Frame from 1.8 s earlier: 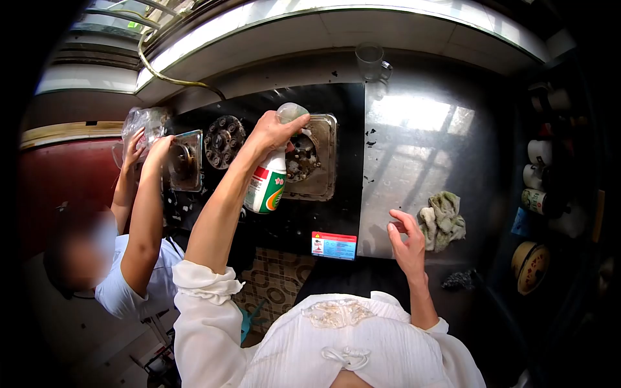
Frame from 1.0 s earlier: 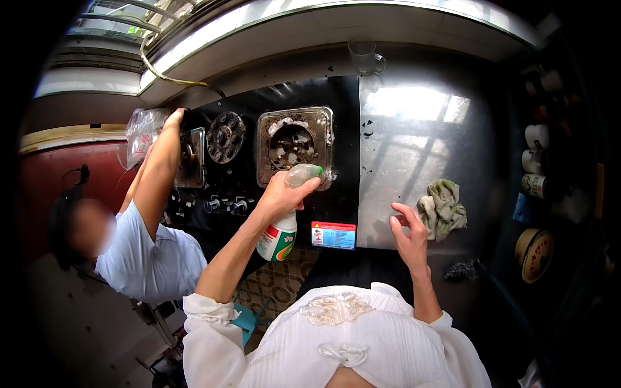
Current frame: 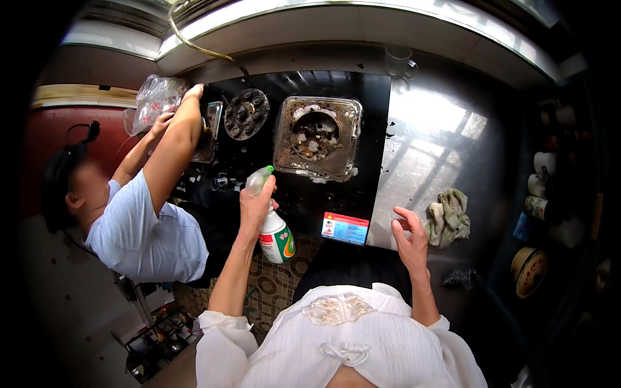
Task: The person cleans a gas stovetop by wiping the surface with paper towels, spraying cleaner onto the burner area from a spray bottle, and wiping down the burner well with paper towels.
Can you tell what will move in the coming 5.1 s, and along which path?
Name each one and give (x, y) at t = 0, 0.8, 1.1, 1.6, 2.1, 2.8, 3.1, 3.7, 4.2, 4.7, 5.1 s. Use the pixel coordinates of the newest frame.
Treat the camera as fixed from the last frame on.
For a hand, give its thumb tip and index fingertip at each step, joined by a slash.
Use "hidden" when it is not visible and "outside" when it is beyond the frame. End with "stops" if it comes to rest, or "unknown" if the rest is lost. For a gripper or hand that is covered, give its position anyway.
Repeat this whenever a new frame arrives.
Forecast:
white and green spray bottle: (272, 221) (262, 193) (262, 173) (259, 146) (275, 133) (285, 140) (285, 167) (290, 195) (252, 220) (254, 211) (252, 187)
left hand: (275, 178)/(275, 177) (270, 147)/(271, 152) (271, 128)/(272, 133) (276, 97)/(274, 105) (304, 89)/(299, 98) (320, 97)/(313, 106) (322, 120)/(318, 123) (319, 151)/(317, 155) (263, 177)/(265, 179) (258, 165)/(261, 168) (255, 141)/(258, 145)
right hand: (395, 222)/(396, 210) (387, 212)/(389, 200) (391, 209)/(392, 198) (395, 204)/(396, 193) (398, 203)/(401, 192) (405, 214)/(408, 202) (403, 222)/(406, 210) (395, 239)/(399, 227) (379, 243)/(383, 230) (371, 245)/(375, 233) (374, 244)/(378, 232)

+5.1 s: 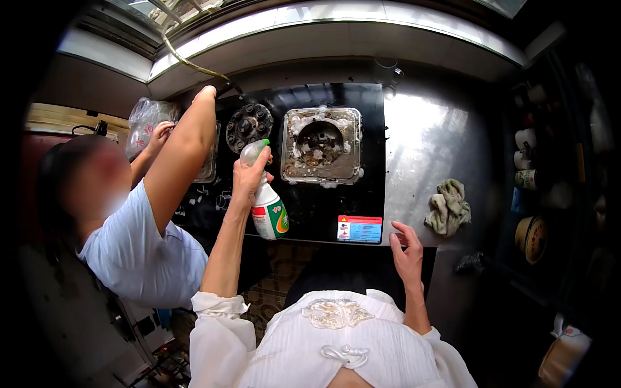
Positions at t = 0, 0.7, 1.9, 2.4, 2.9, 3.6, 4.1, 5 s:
white and green spray bottle: (266, 195) (277, 201) (305, 193) (426, 194) (417, 97) (313, 64) (318, 62) (318, 62)
left hand: (269, 148)/(269, 153) (298, 158)/(295, 164) (331, 153)/(325, 162) (450, 196)/(437, 166) (350, 229)/(342, 215) (299, 280)/(298, 274) (338, 230)/(339, 227) (442, 279)/(441, 276)
right hand: (393, 235)/(394, 223) (399, 237)/(401, 226) (416, 232)/(418, 221) (398, 213)/(412, 189) (402, 99)/(416, 88) (306, 72)/(310, 61) (419, 198)/(417, 192) (554, 324)/(556, 317)

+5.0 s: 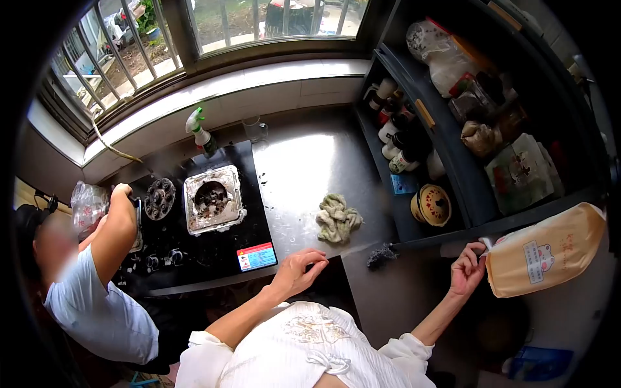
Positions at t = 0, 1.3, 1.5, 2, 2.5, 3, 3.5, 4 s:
white paper towel: (486, 244) (472, 273) (480, 268) (395, 259) (263, 243) (247, 229) (240, 181) (240, 188)
left hand: (323, 263)/(323, 262) (299, 262)/(301, 262) (301, 263)/(303, 263) (349, 264)/(349, 244) (259, 251)/(265, 245) (259, 246)/(246, 224) (245, 190)/(238, 176) (243, 198)/(238, 181)
right hand: (485, 251)/(482, 244) (462, 268)/(456, 271) (476, 276)/(475, 268) (391, 280)/(391, 268) (287, 257)/(279, 258) (309, 235)/(302, 238) (314, 211)/(307, 216) (312, 215)/(307, 218)

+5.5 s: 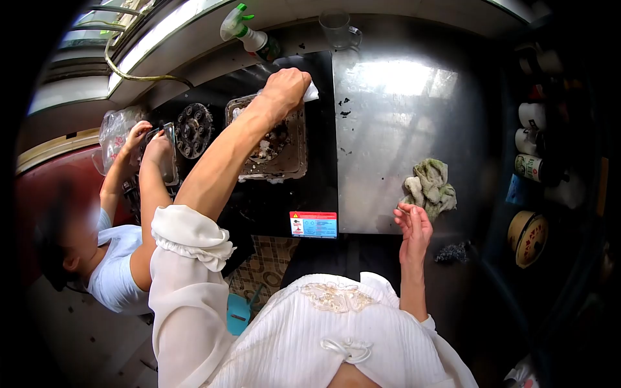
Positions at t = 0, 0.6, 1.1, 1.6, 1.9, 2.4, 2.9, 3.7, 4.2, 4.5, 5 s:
white paper towel: (309, 91) (301, 103) (296, 137) (304, 137) (297, 103) (296, 135) (294, 99) (285, 143) (289, 162) (294, 154) (295, 151)
left hand: (295, 95)/(297, 91) (291, 113)/(294, 105) (300, 147)/(300, 146) (299, 138)/(298, 138) (297, 103)/(294, 102) (294, 127)/(294, 124) (293, 96)/(293, 90) (284, 152)/(285, 149) (298, 182)/(303, 167) (290, 168)/(295, 164) (302, 166)/(306, 162)
right hand: (413, 208)/(405, 206) (412, 208)/(403, 206) (412, 211)/(405, 209) (416, 215)/(409, 213) (420, 217)/(413, 215) (417, 212)/(409, 210) (422, 217)/(416, 214) (412, 210)/(405, 209) (410, 207)/(403, 206) (410, 207)/(402, 205) (411, 215)/(404, 213)

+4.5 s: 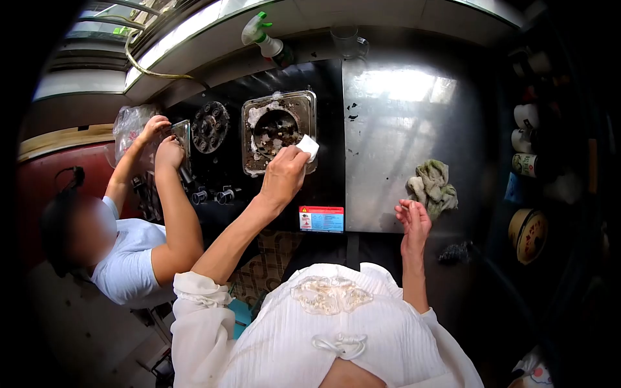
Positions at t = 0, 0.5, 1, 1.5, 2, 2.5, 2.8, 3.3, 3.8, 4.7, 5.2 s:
white paper towel: (306, 148) (307, 148) (312, 131) (299, 164) (307, 143) (247, 178) (235, 174) (276, 175) (250, 177) (268, 191) (280, 192)
left hand: (302, 162)/(307, 158) (312, 162)/(317, 158) (313, 147)/(316, 143) (299, 174)/(300, 173) (320, 152)/(323, 147) (262, 191)/(265, 180) (238, 179)/(240, 172) (284, 185)/(289, 178) (257, 181)/(260, 177) (266, 179)/(263, 180) (272, 175)/(274, 177)
right hand: (413, 202)/(406, 201) (414, 210)/(407, 210) (409, 208)/(402, 207) (408, 202)/(401, 202) (375, 189)/(370, 190) (375, 187)/(370, 189) (372, 193)/(367, 195) (380, 196)/(375, 198) (378, 196)/(373, 198) (383, 198)/(378, 198) (384, 196)/(379, 197)

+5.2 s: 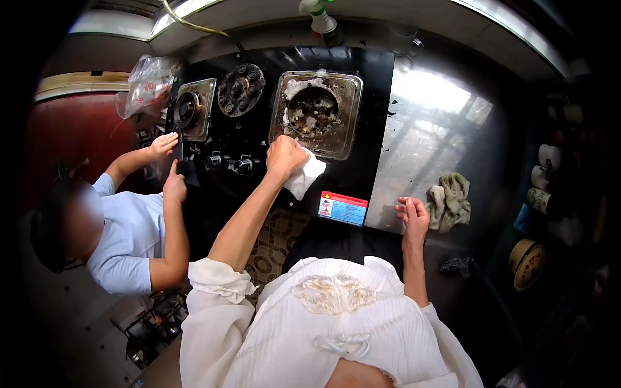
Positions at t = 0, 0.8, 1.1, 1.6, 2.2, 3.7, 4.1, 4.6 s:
white paper towel: (305, 173) (285, 157) (299, 157) (296, 155) (271, 127) (299, 144) (301, 145) (289, 134)
left hand: (300, 153)/(301, 156) (278, 148)/(273, 144) (309, 163)/(314, 155) (307, 159)/(312, 154) (269, 122)/(268, 119) (312, 157)/(319, 149) (315, 157)/(322, 149) (292, 121)/(296, 122)

